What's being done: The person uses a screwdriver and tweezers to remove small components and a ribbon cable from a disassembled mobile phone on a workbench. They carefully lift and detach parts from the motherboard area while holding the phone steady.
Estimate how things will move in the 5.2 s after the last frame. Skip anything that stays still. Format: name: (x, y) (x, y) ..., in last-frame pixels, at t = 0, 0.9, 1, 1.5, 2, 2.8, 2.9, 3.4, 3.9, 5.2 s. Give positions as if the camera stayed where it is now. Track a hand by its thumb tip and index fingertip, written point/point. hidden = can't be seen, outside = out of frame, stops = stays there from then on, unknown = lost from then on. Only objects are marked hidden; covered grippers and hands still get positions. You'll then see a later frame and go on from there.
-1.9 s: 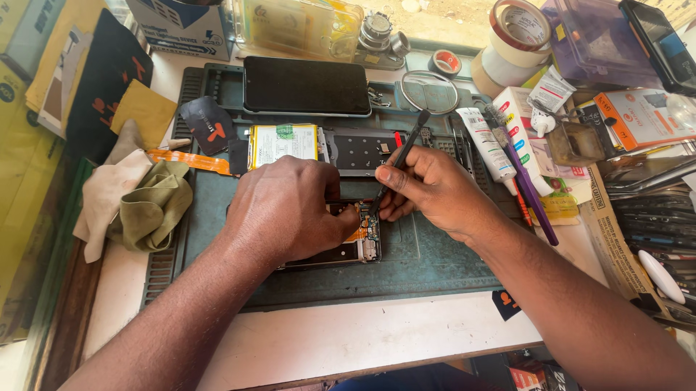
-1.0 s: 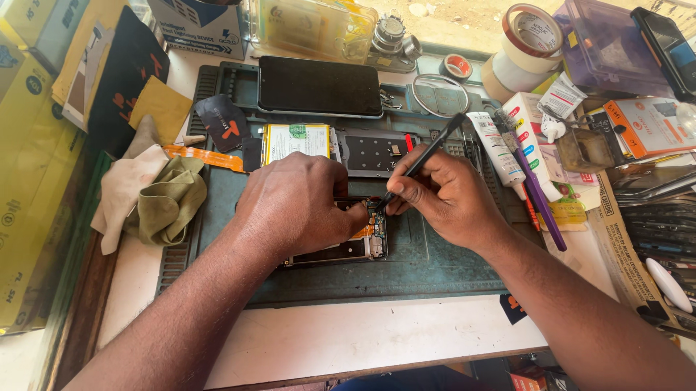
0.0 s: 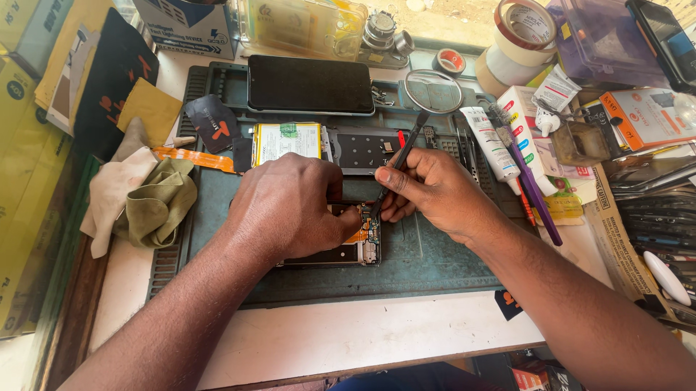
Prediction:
black pry tool: (400, 160) (401, 155) (403, 155) (405, 159) (414, 153) (414, 153) (411, 156) (407, 159) (402, 159) (397, 160)
left hand: (349, 216)/(325, 205) (357, 244)/(329, 201) (358, 243)/(330, 201) (373, 239)/(324, 213) (353, 223)/(324, 210) stops
right hand: (381, 173)/(384, 186) (382, 178)/(380, 178) (381, 177)/(379, 178) (377, 189)/(377, 188) (391, 174)/(389, 172) (399, 164)/(392, 175) (394, 170)/(389, 179) (394, 174)/(389, 185) (381, 182)/(379, 181) (379, 180)/(378, 182)

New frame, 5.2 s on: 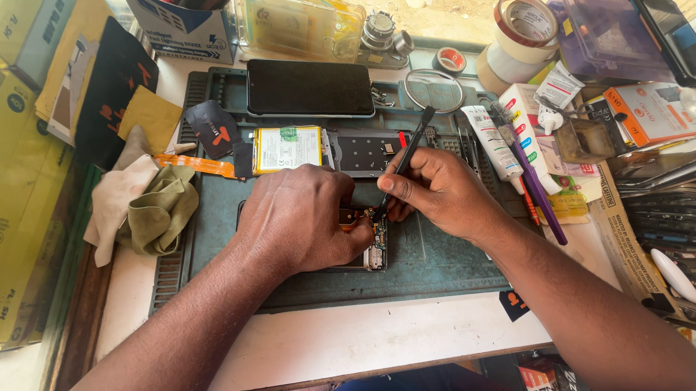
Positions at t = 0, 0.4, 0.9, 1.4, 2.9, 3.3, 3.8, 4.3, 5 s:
black pry tool: (403, 162) (401, 162) (399, 163) (400, 161) (449, 134) (431, 161) (432, 152) (412, 183) (406, 200)
disassembled phone with orange ribbon cable: (324, 239) (325, 237) (326, 235) (326, 234) (327, 206) stops
left hand: (359, 228)/(335, 215) (361, 233)/(335, 213) (363, 233)/(335, 212) (365, 232)/(335, 211) (362, 192)/(335, 174) (360, 186)/(331, 175) (354, 184)/(328, 173) (361, 186)/(332, 175) (362, 190)/(329, 177)
right hand: (387, 182)/(386, 184) (381, 184)/(383, 187) (381, 178)/(381, 186) (381, 179)/(380, 184) (449, 134)/(420, 165) (417, 163)/(419, 186) (416, 161)/(402, 169) (391, 197)/(378, 179) (385, 211)/(384, 201)

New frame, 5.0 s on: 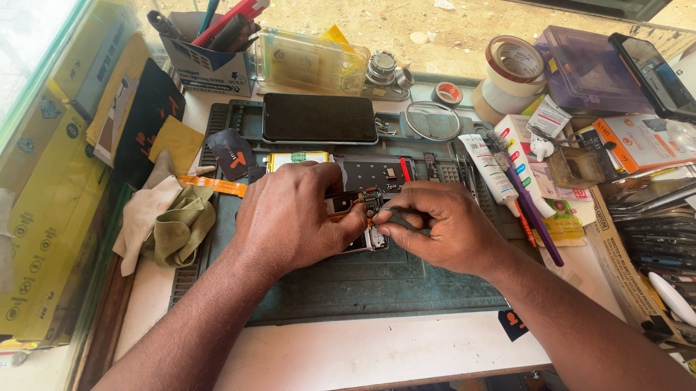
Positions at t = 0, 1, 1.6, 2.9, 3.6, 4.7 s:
black pry tool: (405, 220) (488, 177) (445, 216) (431, 215) (434, 213) (443, 207)
disassembled phone with orange ribbon cable: (326, 226) (321, 217) (314, 208) (331, 222) stops
left hand: (363, 210)/(333, 199) (352, 193)/(326, 185) (351, 190)/(322, 177) (361, 190)/(340, 205) (357, 186)/(336, 195) (370, 183)/(331, 199)
right hand: (386, 231)/(384, 221) (465, 175)/(436, 180) (402, 211)/(414, 198) (392, 203)/(412, 200) (394, 203)/(415, 197) (411, 203)/(424, 192)

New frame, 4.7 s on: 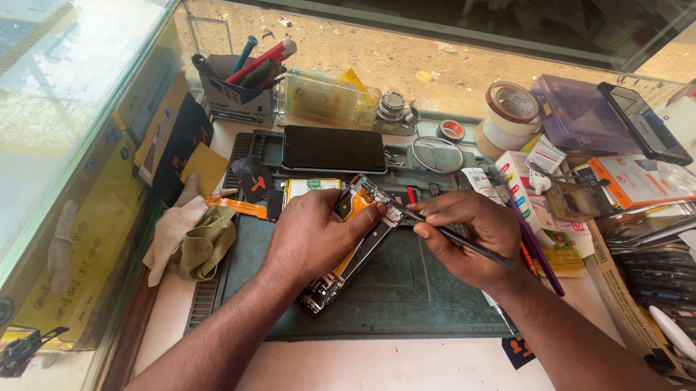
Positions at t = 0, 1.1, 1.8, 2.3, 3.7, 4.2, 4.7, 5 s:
black pry tool: (451, 235) (448, 242) (442, 255) stops
disassembled phone with orange ribbon cable: (346, 243) (354, 251) stops
left hand: (383, 210)/(344, 224) (385, 235)/(355, 228) (385, 237)/(356, 230) (383, 238)/(356, 229) (386, 239)/(358, 236) (387, 228)/(356, 232) (399, 203)/(353, 241) (383, 209)/(354, 239)
right hand: (421, 230)/(434, 220) (407, 232)/(408, 213) (405, 233)/(410, 217) (403, 237)/(409, 220) (402, 240)/(408, 221) (406, 239)/(412, 220) (410, 244)/(416, 223) (407, 245)/(413, 223)

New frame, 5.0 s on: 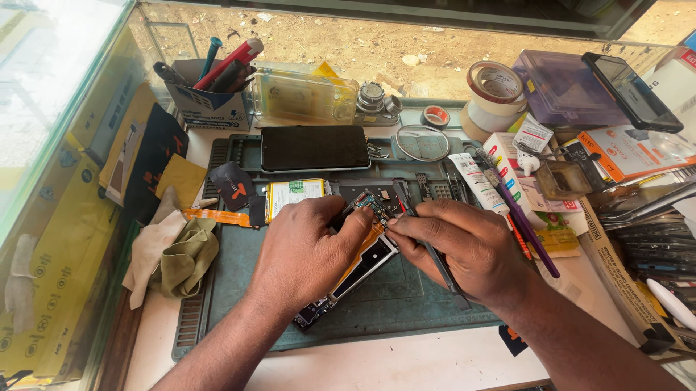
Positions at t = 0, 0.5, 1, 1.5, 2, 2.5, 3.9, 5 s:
black pry tool: (431, 248) (420, 243) (430, 246) (431, 246) (435, 239) (472, 190) (420, 190) (408, 197)
disassembled phone with orange ribbon cable: (344, 255) (344, 259) (345, 256) (346, 257) (348, 258) (347, 281) (335, 279) (333, 286)
left hand: (366, 208)/(340, 241) (367, 215)/(342, 236) (364, 218)/(342, 237) (369, 221)/(348, 236) (368, 224)/(348, 237) (375, 250)/(366, 244) (375, 269)/(356, 265) (372, 279)/(354, 271)
right hand: (394, 243)/(397, 221) (387, 239)/(382, 210) (395, 243)/(394, 223) (395, 245)/(394, 225) (400, 233)/(397, 209) (430, 218)/(422, 209) (408, 223)/(399, 220) (400, 229)/(391, 227)

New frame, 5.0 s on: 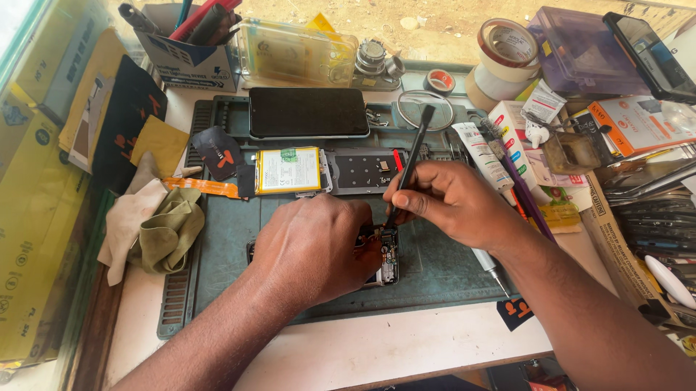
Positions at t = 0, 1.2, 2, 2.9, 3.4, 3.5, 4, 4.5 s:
black pry tool: (409, 167) (421, 172) (413, 170) (426, 181) (433, 182) (437, 180) (452, 175) (464, 167)
disassembled phone with orange ribbon cable: (328, 260) (328, 259) (330, 261) (330, 260) (329, 256) (329, 255) (331, 247) (332, 242)
left hand: (369, 253)/(350, 245) (369, 249)/(353, 244) (373, 253)/(356, 243) (371, 250)/(358, 241) (369, 245)/(355, 237) (368, 243)/(355, 235) (372, 234)/(355, 222) (373, 235)/(358, 212)
right hand: (399, 201)/(390, 199) (405, 205)/(396, 200) (402, 204)/(392, 201) (403, 217)/(397, 210) (405, 213)/(398, 205) (409, 209)/(400, 202) (419, 201)/(409, 198) (428, 195)/(417, 194)

